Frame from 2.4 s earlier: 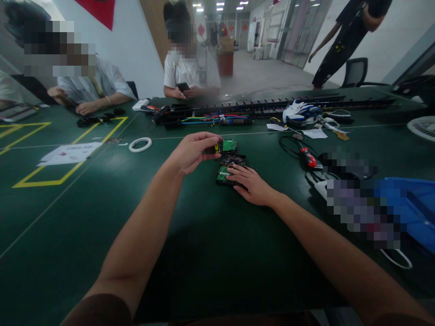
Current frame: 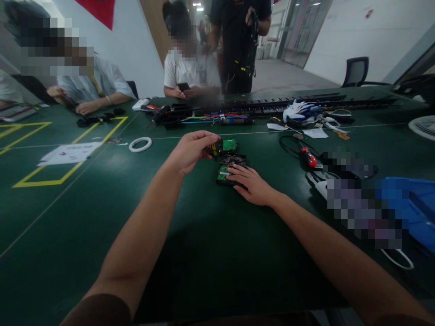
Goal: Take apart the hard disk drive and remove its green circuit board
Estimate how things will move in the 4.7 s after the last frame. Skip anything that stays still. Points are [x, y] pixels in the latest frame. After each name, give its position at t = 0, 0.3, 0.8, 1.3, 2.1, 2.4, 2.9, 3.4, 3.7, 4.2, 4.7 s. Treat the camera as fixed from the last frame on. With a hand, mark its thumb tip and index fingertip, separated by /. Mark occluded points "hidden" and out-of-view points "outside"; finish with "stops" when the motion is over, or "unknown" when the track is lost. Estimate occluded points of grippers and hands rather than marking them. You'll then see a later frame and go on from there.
left hand: [219, 137]/[220, 139] [217, 137]/[219, 137] [221, 136]/[220, 140] [223, 138]/[221, 141] [219, 138]/[223, 139] [225, 141]/[226, 140] [216, 143]/[216, 138] [218, 145]/[224, 142] [219, 147]/[222, 142] [221, 147]/[215, 142] [220, 148]/[212, 143]

